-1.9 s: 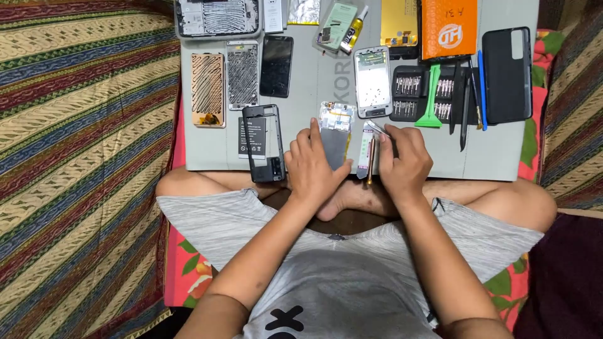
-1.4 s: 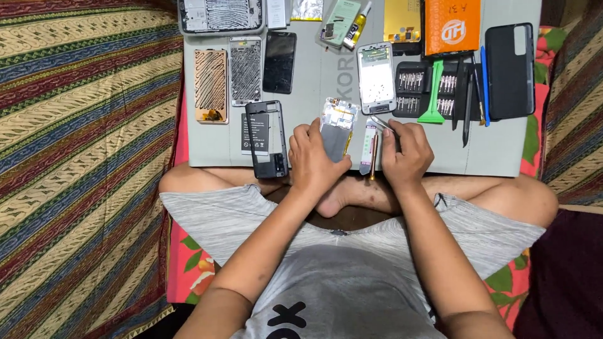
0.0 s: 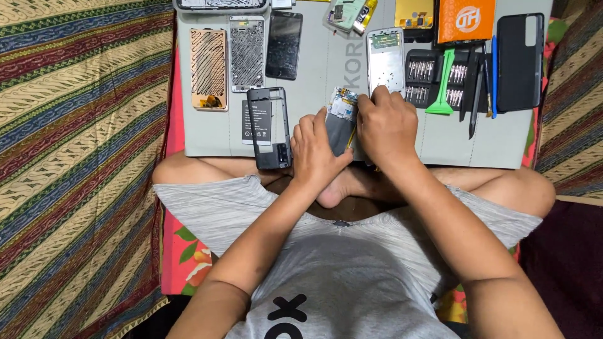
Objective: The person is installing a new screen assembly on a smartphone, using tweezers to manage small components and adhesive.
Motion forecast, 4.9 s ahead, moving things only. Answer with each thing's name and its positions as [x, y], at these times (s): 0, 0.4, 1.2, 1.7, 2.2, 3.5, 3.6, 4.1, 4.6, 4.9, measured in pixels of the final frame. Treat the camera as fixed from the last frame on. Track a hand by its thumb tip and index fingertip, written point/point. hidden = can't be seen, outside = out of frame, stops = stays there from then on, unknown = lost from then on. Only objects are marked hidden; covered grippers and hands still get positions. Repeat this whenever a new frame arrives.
opened smartphone with exposed blue circuit board: [340, 122] [339, 122] [339, 123] [339, 123] [339, 123] [338, 138] [336, 140] [345, 148] [361, 163] [366, 168]
curved metal tweezers: hidden hidden hidden hidden hidden [397, 122] [398, 124] [438, 134] [391, 171] [386, 193]
left hand: [348, 154]/[324, 110] [346, 153]/[323, 111] [348, 154]/[324, 110] [344, 154]/[323, 109] [344, 153]/[323, 110] [335, 126]/[328, 127] [328, 122]/[327, 116] [307, 108]/[360, 108] [317, 130]/[375, 116] [322, 137]/[381, 114]
right hand: [368, 104]/[363, 99] [368, 104]/[361, 99] [375, 103]/[364, 100] [368, 104]/[362, 101] [367, 107]/[362, 101] [396, 129]/[403, 121] [398, 133]/[406, 127] [443, 139]/[435, 124] [391, 172]/[395, 165] [357, 179]/[373, 175]

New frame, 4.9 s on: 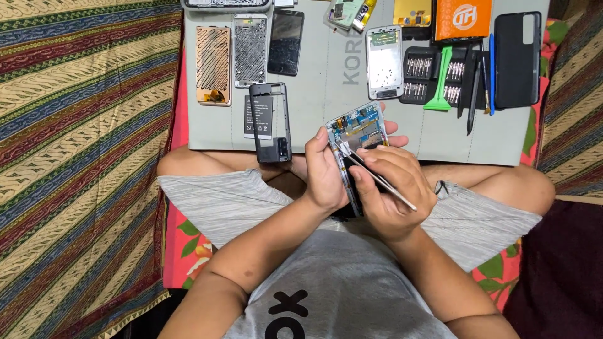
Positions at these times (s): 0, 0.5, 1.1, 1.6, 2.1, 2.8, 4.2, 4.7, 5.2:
opened smartphone with exposed blue circuit board: [362, 158] [364, 160] [365, 162] [364, 163] [362, 165] [362, 168] [361, 170] [358, 179] [361, 187]
curved metal tweezers: [379, 179] [387, 184] [386, 185] [388, 182] [387, 177] [387, 175] [384, 172] [393, 169] [413, 160]
left hand: [319, 128]/[377, 106] [323, 138]/[381, 110] [323, 138]/[383, 112] [323, 137]/[382, 114] [321, 133]/[379, 114] [323, 132]/[384, 118] [324, 133]/[378, 121] [326, 120]/[370, 134] [338, 127]/[385, 143]
right hand: [351, 165]/[367, 161] [364, 164]/[373, 166] [362, 165]/[373, 167] [367, 168]/[376, 166] [365, 162]/[373, 164] [366, 159]/[375, 161] [362, 155]/[370, 159] [372, 158]/[377, 157] [386, 153]/[394, 151]

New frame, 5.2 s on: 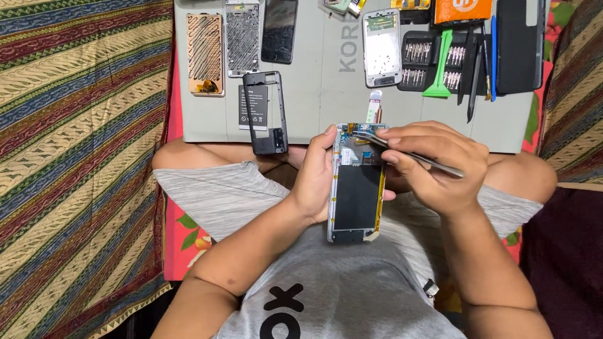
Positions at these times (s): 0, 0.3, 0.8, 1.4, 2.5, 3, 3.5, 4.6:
opened smartphone with exposed blue circuit board: [358, 183] [358, 184] [357, 184] [356, 187] [353, 189] [352, 188] [352, 189] [356, 198]
curved metal tweezers: [410, 155] [410, 158] [405, 160] [409, 152] [406, 157] [407, 157] [419, 150] [442, 153]
left hand: [333, 121]/[383, 136] [335, 123]/[384, 137] [333, 125]/[382, 139] [337, 124]/[383, 141] [334, 125]/[382, 145] [336, 125]/[382, 144] [333, 130]/[384, 142] [337, 136]/[393, 151]
right hand: [382, 148]/[390, 146] [382, 151]/[388, 148] [375, 151]/[381, 150] [381, 150]/[388, 150] [378, 154]/[386, 154] [379, 153]/[387, 153] [394, 153]/[402, 143] [422, 156]/[429, 149]

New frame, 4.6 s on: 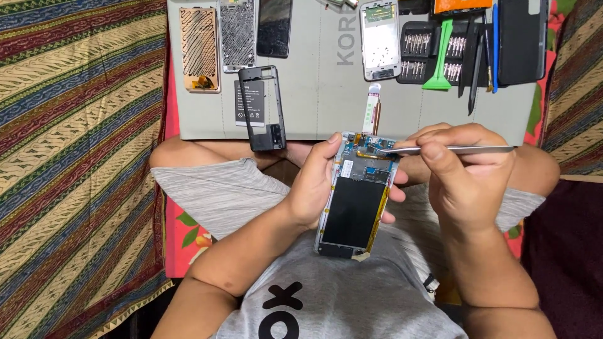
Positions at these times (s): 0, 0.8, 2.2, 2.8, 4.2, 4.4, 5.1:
opened smartphone with exposed blue circuit board: [358, 196] [359, 198] [328, 171] [339, 173] [350, 208] stops
curved metal tweezers: [447, 150] [447, 92] [408, 106] [441, 114] [399, 152] [405, 150] [403, 149]
left hand: [338, 132]/[396, 147] [339, 137]/[399, 156] [293, 119]/[354, 119] [311, 119]/[369, 132] [344, 150]/[389, 179] [345, 150]/[390, 182] [345, 146]/[390, 174]
right hand: [426, 152]/[433, 145] [429, 84]/[434, 85] [387, 86]/[390, 85] [427, 93]/[417, 86] [373, 152]/[374, 162] [375, 154]/[376, 161] [377, 151]/[374, 156]

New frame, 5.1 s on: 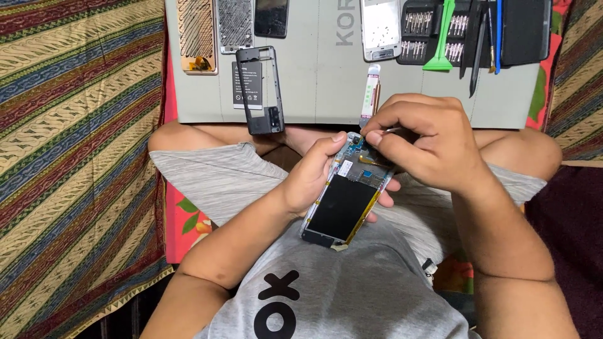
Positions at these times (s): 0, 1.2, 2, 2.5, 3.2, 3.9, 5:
opened smartphone with exposed blue circuit board: [349, 192] [340, 177] [337, 178] [338, 178] [336, 168] [340, 163] [341, 166]
curved metal tweezers: [400, 131] [379, 157] [376, 162] [375, 161] [472, 139] [377, 167] [359, 182]
left hand: [342, 130]/[388, 159] [327, 127]/[361, 134] [324, 129]/[360, 133] [323, 128]/[359, 132] [305, 105]/[370, 112] [298, 103]/[357, 100] [300, 107]/[361, 103]
right hand: [374, 134]/[371, 139] [346, 159]/[368, 124] [342, 159]/[367, 124] [342, 157]/[367, 124] [447, 125]/[427, 110] [364, 166]/[369, 157] [336, 169]/[340, 163]

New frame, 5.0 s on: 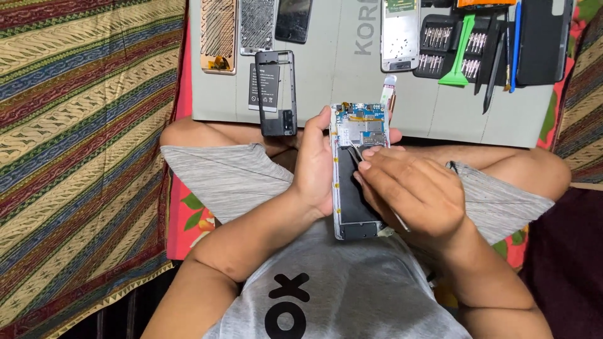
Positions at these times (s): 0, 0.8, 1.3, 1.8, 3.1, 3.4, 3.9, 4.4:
opened smartphone with exposed blue circuit board: [360, 170] [358, 168] [349, 168] [352, 169] [351, 162] [356, 163] [357, 165] [358, 169]
curved metal tweezers: [381, 186] [361, 162] [358, 167] [355, 165] [398, 185] [402, 186] [430, 166] [427, 156]
left hand: [323, 111]/[383, 112] [324, 107]/[381, 113] [315, 108]/[373, 120] [316, 109]/[374, 118] [309, 109]/[374, 101] [313, 112]/[380, 108] [316, 114]/[381, 112] [328, 144]/[336, 125]
right hand: [358, 173]/[364, 168] [363, 174]/[358, 161] [364, 178]/[349, 170] [362, 175]/[351, 171] [376, 171]/[377, 169] [381, 171]/[381, 171] [395, 161]/[397, 155] [393, 150]/[400, 145]

